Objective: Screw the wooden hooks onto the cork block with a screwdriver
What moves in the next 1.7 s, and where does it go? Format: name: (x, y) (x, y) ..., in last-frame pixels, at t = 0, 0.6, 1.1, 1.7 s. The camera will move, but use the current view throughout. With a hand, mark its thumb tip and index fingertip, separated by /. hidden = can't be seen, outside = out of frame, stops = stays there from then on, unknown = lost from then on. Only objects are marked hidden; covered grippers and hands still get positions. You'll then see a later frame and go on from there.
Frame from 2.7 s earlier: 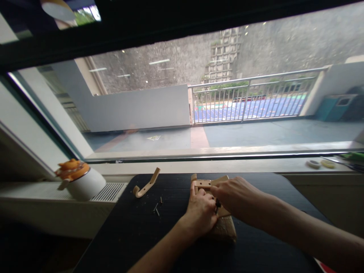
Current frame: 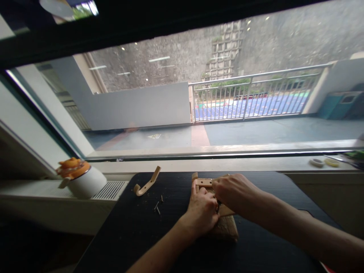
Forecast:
cork block: (224, 225) (215, 220) (215, 220) (223, 220)
wooden hook: (222, 211) (216, 212) (214, 212) (222, 212)
left hand: (222, 213)/(218, 211) (197, 205)/(200, 195) (196, 195)/(197, 190) (217, 216)/(217, 214)
right hand: (222, 192)/(219, 194) (226, 191)/(221, 187) (217, 192)/(209, 188) (218, 193)/(213, 188)

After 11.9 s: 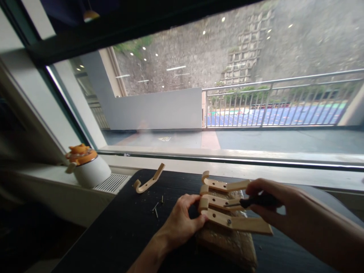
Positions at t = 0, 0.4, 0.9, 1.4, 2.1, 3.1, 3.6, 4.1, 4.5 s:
black-handled screwdriver: (254, 202) (244, 206) (242, 206) (236, 204) (229, 185) stops
cork block: (227, 234) (228, 233) (228, 233) (227, 232) (224, 213) stops
wooden hook: (229, 222) (230, 221) (229, 222) (227, 220) (222, 204) stops
left hand: (205, 215)/(204, 200) (205, 216)/(205, 203) (205, 216)/(205, 200) (210, 246)/(206, 195) (203, 208)/(203, 195) stops
right hand: (253, 203)/(246, 201) (253, 203)/(241, 199) (248, 201)/(236, 199) (242, 199)/(226, 194) (230, 179)/(219, 174) (229, 173)/(224, 166) (229, 175)/(221, 169) (230, 175)/(226, 170) (230, 174)/(224, 169)

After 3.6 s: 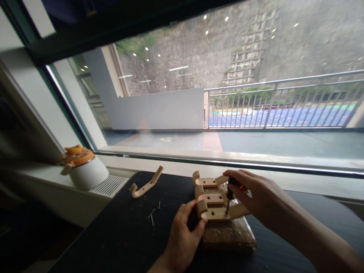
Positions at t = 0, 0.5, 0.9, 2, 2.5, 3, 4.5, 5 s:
right hand: (231, 183)/(221, 176) (231, 183)/(228, 177) (232, 183)/(225, 176) (233, 184)/(236, 183) (233, 185)/(222, 176) (231, 186)/(225, 177) (233, 187)/(235, 185) (233, 189)/(222, 181)

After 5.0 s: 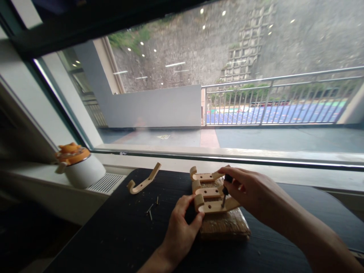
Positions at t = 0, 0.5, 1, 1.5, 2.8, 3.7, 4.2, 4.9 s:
right hand: (229, 182)/(218, 175) (228, 180)/(222, 175) (227, 180)/(217, 171) (227, 182)/(217, 172) (230, 178)/(223, 175) (228, 180)/(218, 174) (229, 180)/(225, 178) (230, 179)/(226, 178)

